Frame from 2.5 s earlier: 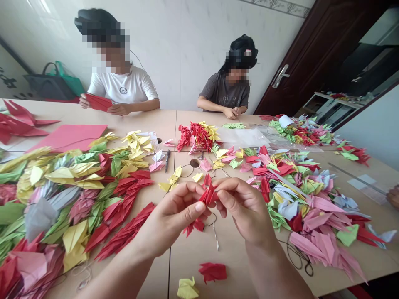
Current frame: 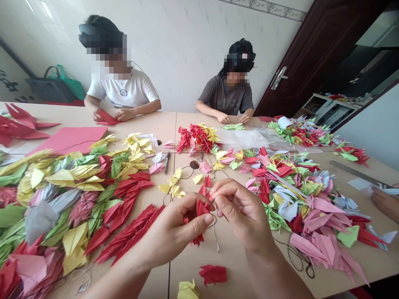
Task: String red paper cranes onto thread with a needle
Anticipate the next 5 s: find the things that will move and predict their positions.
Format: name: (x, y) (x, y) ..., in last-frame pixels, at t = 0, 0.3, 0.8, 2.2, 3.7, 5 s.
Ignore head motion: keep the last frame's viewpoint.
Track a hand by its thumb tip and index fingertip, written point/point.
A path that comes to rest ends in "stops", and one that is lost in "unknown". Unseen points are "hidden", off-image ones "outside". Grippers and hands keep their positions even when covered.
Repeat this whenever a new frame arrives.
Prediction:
string of red paper cranes: (200, 215) (199, 215) (199, 214) (203, 205) stops
left hand: (213, 215)/(209, 220) (213, 215)/(210, 221) (214, 214)/(209, 225) (205, 202)/(211, 198) (202, 200)/(203, 191) (201, 200)/(203, 195)
right hand: (216, 196)/(215, 203) (223, 193)/(220, 199) (232, 187)/(230, 195) (220, 193)/(223, 200) (221, 196)/(225, 203) (227, 194)/(228, 201)

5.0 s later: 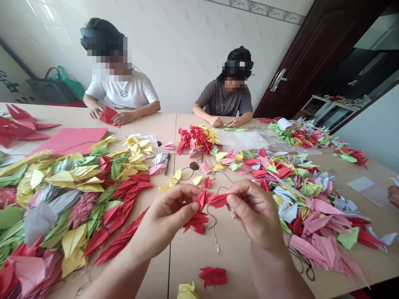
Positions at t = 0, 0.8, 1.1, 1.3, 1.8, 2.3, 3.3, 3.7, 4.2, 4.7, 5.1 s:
left hand: (201, 201)/(203, 196) (207, 209)/(214, 199) (209, 217)/(215, 198) (208, 209)/(212, 200) (199, 200)/(203, 192) (203, 202)/(207, 199) (204, 209)/(202, 206) (198, 201)/(199, 197) (199, 199)/(200, 199) (206, 207)/(203, 202) (210, 215)/(203, 211)
right hand: (227, 196)/(229, 202) (214, 198)/(218, 206) (216, 197)/(219, 204) (214, 200)/(216, 205) (210, 201)/(207, 207) (215, 195)/(211, 198) (214, 198)/(215, 206) (216, 199)/(218, 207) (216, 198)/(219, 207) (219, 200)/(221, 208) (220, 202)/(222, 211)

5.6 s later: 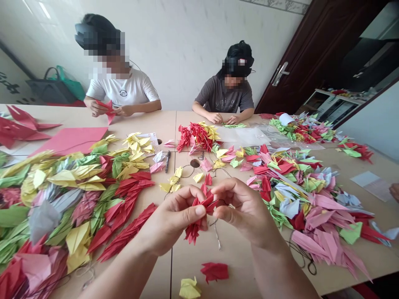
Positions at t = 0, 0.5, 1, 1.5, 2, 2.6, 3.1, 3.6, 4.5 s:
string of red paper cranes: (199, 209) (205, 206) (203, 210) (209, 213) (210, 227) (208, 228) (206, 224) stops
left hand: (208, 207)/(202, 207) (206, 207)/(209, 183) (206, 200)/(205, 189) (216, 213)/(210, 204) (213, 226)/(206, 223) (208, 226)/(202, 221) (206, 228)/(202, 219) (204, 227)/(204, 226) (204, 228)/(202, 223)
right hand: (213, 212)/(213, 195) (220, 192)/(223, 197) (212, 197)/(216, 202) (214, 202)/(212, 193) (219, 216)/(217, 211) (214, 224)/(211, 218) (205, 226)/(200, 212) (212, 217)/(211, 216) (215, 214)/(212, 214)

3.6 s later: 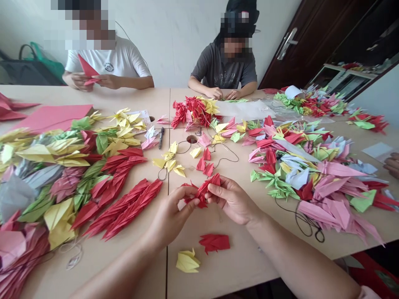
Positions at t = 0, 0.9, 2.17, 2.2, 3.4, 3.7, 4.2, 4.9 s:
string of red paper cranes: (203, 190) (202, 192) (205, 192) (206, 192) (198, 203) (200, 198) (203, 192) (199, 198)
left hand: (200, 199)/(200, 198) (199, 199)/(197, 195) (197, 199)/(200, 196) (199, 202)/(201, 197) (196, 196)/(195, 195) (194, 192)/(194, 193) (195, 192)/(193, 191) (196, 195)/(193, 195)
right hand: (208, 185)/(207, 187) (211, 181)/(208, 184) (213, 182)/(212, 183) (214, 180)/(213, 181) (206, 206)/(206, 204) (209, 194)/(205, 191) (217, 180)/(215, 180) (205, 195)/(205, 196)

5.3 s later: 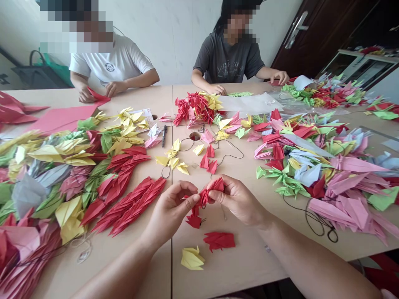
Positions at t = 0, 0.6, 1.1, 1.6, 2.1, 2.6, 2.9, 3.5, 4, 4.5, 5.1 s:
string of red paper cranes: (204, 197) (212, 185) (213, 182) (206, 192) (208, 191) (205, 191) (205, 192) (208, 194) (209, 188) (211, 182) (212, 180)
left hand: (199, 193)/(196, 193) (208, 206)/(204, 198) (202, 198)/(201, 193) (202, 194)/(195, 194) (204, 198)/(202, 197) (202, 195)/(197, 196) (202, 195)/(196, 196) (203, 200)/(199, 199) (199, 195)/(194, 190) (192, 190)/(188, 183) (181, 180)/(177, 178)
right hand: (207, 191)/(209, 193) (224, 173)/(220, 175) (228, 167)/(226, 170) (212, 184)/(211, 185) (213, 182)/(210, 183) (213, 178)/(210, 180) (209, 187)/(205, 186) (206, 194)/(209, 197) (212, 180)/(211, 182) (217, 174)/(216, 174) (221, 172)/(219, 173)

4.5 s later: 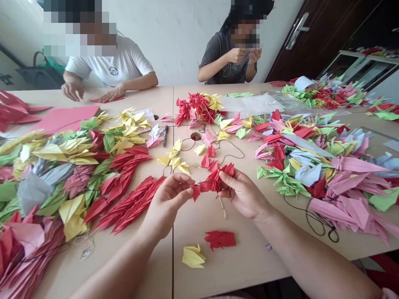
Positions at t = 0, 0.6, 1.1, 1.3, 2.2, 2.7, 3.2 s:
string of red paper cranes: (212, 181) (213, 179) (212, 182) (209, 186) (195, 201) (194, 200) (201, 188)
left hand: (193, 188)/(189, 182) (182, 178)/(178, 177) (202, 195)/(202, 181) (206, 199)/(204, 184) (197, 191)/(199, 189) (197, 188)/(195, 186) (195, 185)/(194, 184)
right hand: (218, 173)/(217, 174) (222, 171)/(220, 172) (219, 174)/(216, 176) (215, 179)/(212, 179) (207, 197)/(204, 184) (220, 198)/(210, 172) (225, 184)/(222, 181)

